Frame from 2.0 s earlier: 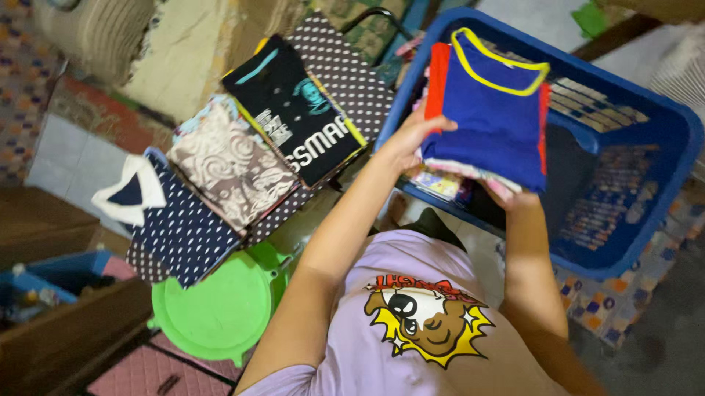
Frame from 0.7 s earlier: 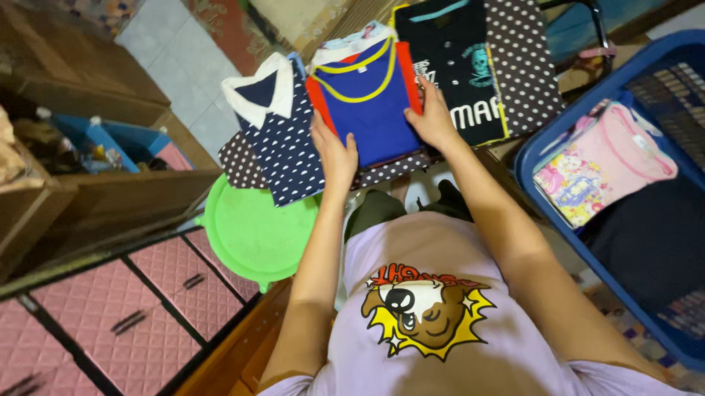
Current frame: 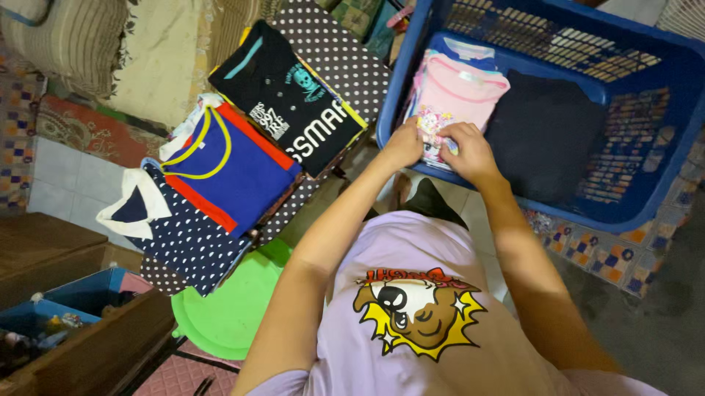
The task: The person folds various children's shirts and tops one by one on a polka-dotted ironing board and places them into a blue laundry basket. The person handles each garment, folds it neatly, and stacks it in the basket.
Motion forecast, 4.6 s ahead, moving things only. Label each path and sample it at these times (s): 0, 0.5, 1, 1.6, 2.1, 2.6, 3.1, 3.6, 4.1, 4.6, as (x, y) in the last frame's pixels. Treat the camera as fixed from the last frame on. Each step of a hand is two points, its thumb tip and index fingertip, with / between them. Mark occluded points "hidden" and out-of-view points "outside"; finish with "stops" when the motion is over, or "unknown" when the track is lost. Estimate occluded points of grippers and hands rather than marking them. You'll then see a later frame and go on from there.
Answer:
light pink cartoon-print shirt: (454, 108) (445, 99) (441, 93) (437, 91) (443, 83) (434, 98) (434, 98) (434, 105) (436, 100) (469, 74)
pale pink pony-print top: hidden hidden hidden hidden (422, 133) hidden hidden hidden hidden (419, 116)
left hand: (422, 130)/(419, 110) (406, 126)/(399, 115) (405, 132)/(397, 116) (410, 103)/(418, 116) (399, 104)/(412, 113) (398, 105)/(411, 116) (418, 126)/(410, 113) (412, 127)/(390, 109) (406, 123)/(393, 118) (412, 118)/(411, 101)
right hand: (442, 149)/(440, 135) (439, 140)/(440, 123) (434, 142)/(436, 120) (431, 141)/(433, 126) (460, 107)/(462, 97) (424, 149)/(422, 138) (459, 121)/(468, 121) (445, 138)/(450, 143) (466, 130)/(451, 121) (508, 80)/(487, 52)

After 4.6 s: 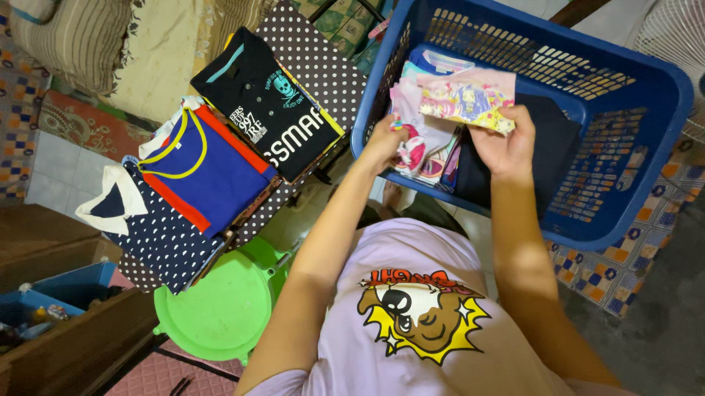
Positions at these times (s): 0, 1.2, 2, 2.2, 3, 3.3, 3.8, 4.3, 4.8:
light pink cartoon-print shirt: (467, 99) (467, 115) (467, 115) (473, 109) (361, 64) (318, 75) (328, 74) stops
pale pink pony-print top: (416, 134) (187, 183) (210, 182) stops
mint shirt with sunglasses print: hidden (430, 145) (430, 145) (430, 145) (430, 145) (430, 145) (430, 145) (448, 138) (446, 138)
left hand: (409, 135)/(410, 118) (200, 211)/(188, 203) (346, 173)/(343, 159) (432, 144)/(428, 126) (339, 91)/(317, 63) (320, 104)/(296, 96) (395, 134)/(394, 122) (421, 153)/(413, 133) (408, 166)/(402, 150)
right hand: (504, 108)/(486, 80) (212, 174)/(212, 153) (420, 144)/(422, 130) (482, 139)/(506, 130) (382, 65)/(374, 31) (357, 68)/(351, 51) (453, 132)/(456, 131) (431, 192)/(435, 164) (433, 180)/(439, 161)

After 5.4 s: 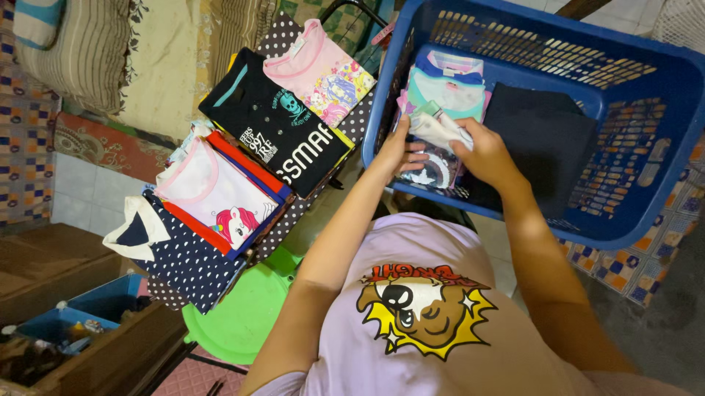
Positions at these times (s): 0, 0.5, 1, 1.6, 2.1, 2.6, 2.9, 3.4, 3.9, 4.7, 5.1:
mint shirt with sunglasses print: (444, 110) (442, 116) (405, 112) (305, 68) stops
stack of white pink-trimmed top and blue top: hidden hidden hidden (409, 133) (409, 133) (426, 110) (426, 117) (431, 119) (430, 129) stops
left hand: (404, 118)/(414, 130) (408, 125)/(399, 122) (387, 121)/(388, 90) (302, 92)/(299, 87) (307, 95)/(293, 83) (395, 119)/(384, 104) (398, 116)/(412, 124) (410, 132)/(411, 101) (394, 145)/(389, 133) (411, 132)/(397, 125) (416, 128)/(413, 116)
right hand: (453, 144)/(455, 126) (461, 130)/(460, 128) (433, 104)/(448, 82) (339, 58)/(336, 30) (382, 82)/(386, 81) (419, 144)/(420, 131) (418, 152)/(415, 139) (453, 134)/(454, 124) (440, 162)/(459, 141) (447, 144)/(440, 143) (460, 131)/(444, 131)

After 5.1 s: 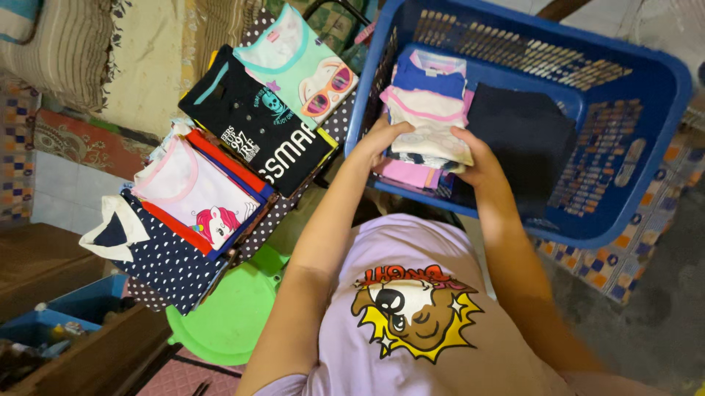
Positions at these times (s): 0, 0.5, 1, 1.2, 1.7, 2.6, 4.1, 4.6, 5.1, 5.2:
stack of white pink-trimmed top and blue top: (427, 124) (362, 126) (190, 181) (209, 188) (199, 190) (214, 201) (214, 201) (214, 201) hidden hidden
stack of pink and orange camisoles: (410, 174) (410, 174) (410, 174) (410, 174) (410, 174) (425, 133) (436, 129) (342, 126) (222, 187) (223, 186)
left hand: (412, 129)/(408, 116) (326, 149)/(309, 111) (173, 215)/(151, 200) (198, 214)/(180, 208) (206, 192)/(166, 177) (415, 181)/(423, 154) (417, 134)/(411, 121) (311, 141)/(300, 124) (205, 222)/(200, 218) (208, 225)/(203, 220)
right hand: (456, 131)/(440, 131) (372, 134)/(366, 91) (190, 182)/(188, 161) (219, 189)/(218, 170) (258, 182)/(253, 164) (432, 159)/(444, 164) (454, 144)/(452, 132) (354, 132)/(348, 115) (236, 196)/(230, 177) (240, 196)/(234, 176)

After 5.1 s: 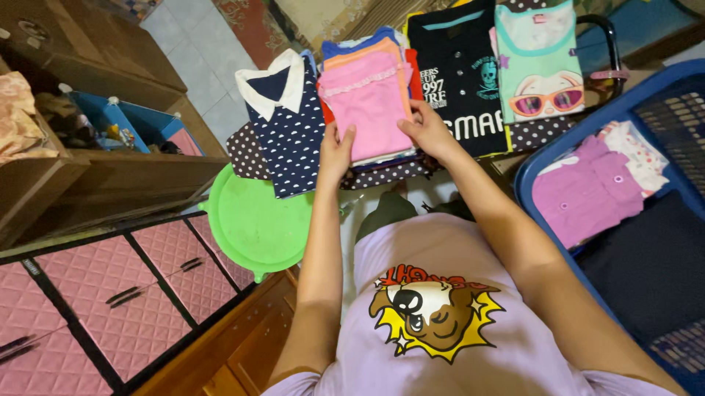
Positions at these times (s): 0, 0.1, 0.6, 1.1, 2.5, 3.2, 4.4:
stack of pink and orange camisoles: (368, 105) (369, 104) (391, 103) (383, 125) stops
purple buttoned blouse: (587, 191) (587, 191) (587, 191) (603, 207) (541, 74) (531, 89) (531, 89)
coral and white striped top: hidden hidden hidden hidden (597, 187) (628, 199) (658, 202)
left hand: (352, 124)/(345, 117) (353, 128)/(347, 120) (419, 126)/(407, 100) (596, 206)/(597, 178) (508, 100)/(495, 81) (599, 185)/(600, 169) (613, 178)/(627, 186)
right hand: (398, 122)/(402, 103) (402, 126)/(406, 104) (552, 156)/(560, 147) (579, 230)/(600, 228) (603, 79)/(601, 64) (592, 233)/(602, 228) (662, 251)/(664, 238)

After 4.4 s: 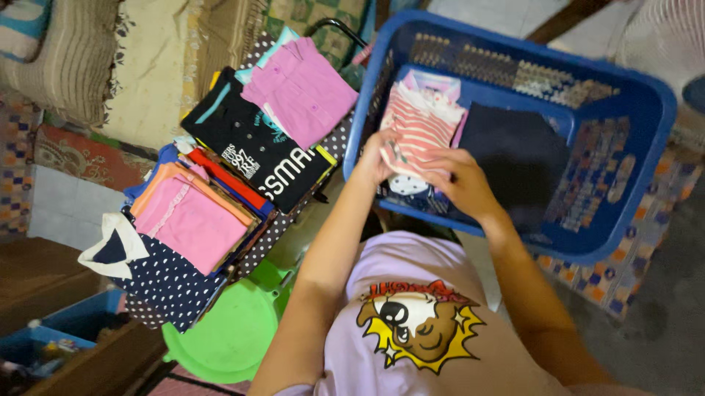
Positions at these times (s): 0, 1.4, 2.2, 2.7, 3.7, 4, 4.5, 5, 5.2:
coral and white striped top: (419, 130) (192, 219) (161, 222) stops
white polka-dot onesie with navy garment: (408, 184) (408, 184) (408, 184) (410, 155) (407, 156) (397, 152) (250, 86) (249, 103) (241, 97)
left hand: (392, 127)/(412, 124) (165, 251)/(134, 244) (161, 251)/(112, 257) (384, 185)/(369, 162) (384, 171)/(381, 159) (387, 160)/(383, 140) (265, 133)/(238, 101) (264, 139)/(243, 126) (268, 141)/(252, 129)
right hand: (437, 166)/(433, 156) (207, 231)/(199, 193) (416, 169)/(417, 160) (407, 197)/(429, 172) (402, 193)/(421, 182) (417, 169)/(409, 166) (298, 99)/(291, 55) (299, 102)/(291, 79) (334, 112)/(331, 97)

